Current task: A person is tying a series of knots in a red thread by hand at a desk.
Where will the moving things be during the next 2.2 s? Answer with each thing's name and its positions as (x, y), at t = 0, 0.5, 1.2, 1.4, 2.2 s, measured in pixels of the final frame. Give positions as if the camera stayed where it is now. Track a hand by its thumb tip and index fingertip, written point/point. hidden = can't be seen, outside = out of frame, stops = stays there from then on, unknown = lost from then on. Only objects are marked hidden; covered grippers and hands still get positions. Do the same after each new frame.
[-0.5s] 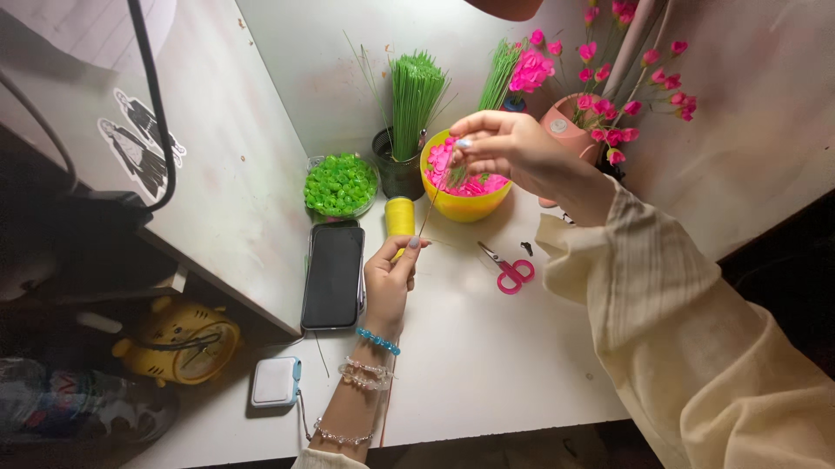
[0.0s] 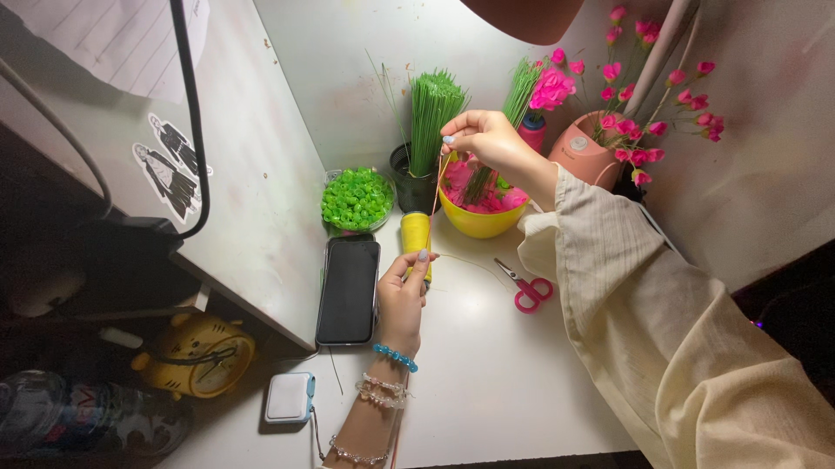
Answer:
red thread: (429, 241) (428, 239) (428, 240) (430, 239) (470, 275)
left hand: (424, 250)/(435, 252) (424, 251)/(435, 253) (425, 253)/(436, 256) (427, 252)/(438, 255) (437, 270)/(418, 250)
right hand: (448, 143)/(444, 132) (445, 132)/(442, 127) (446, 143)/(445, 139) (456, 153)/(449, 140) outside

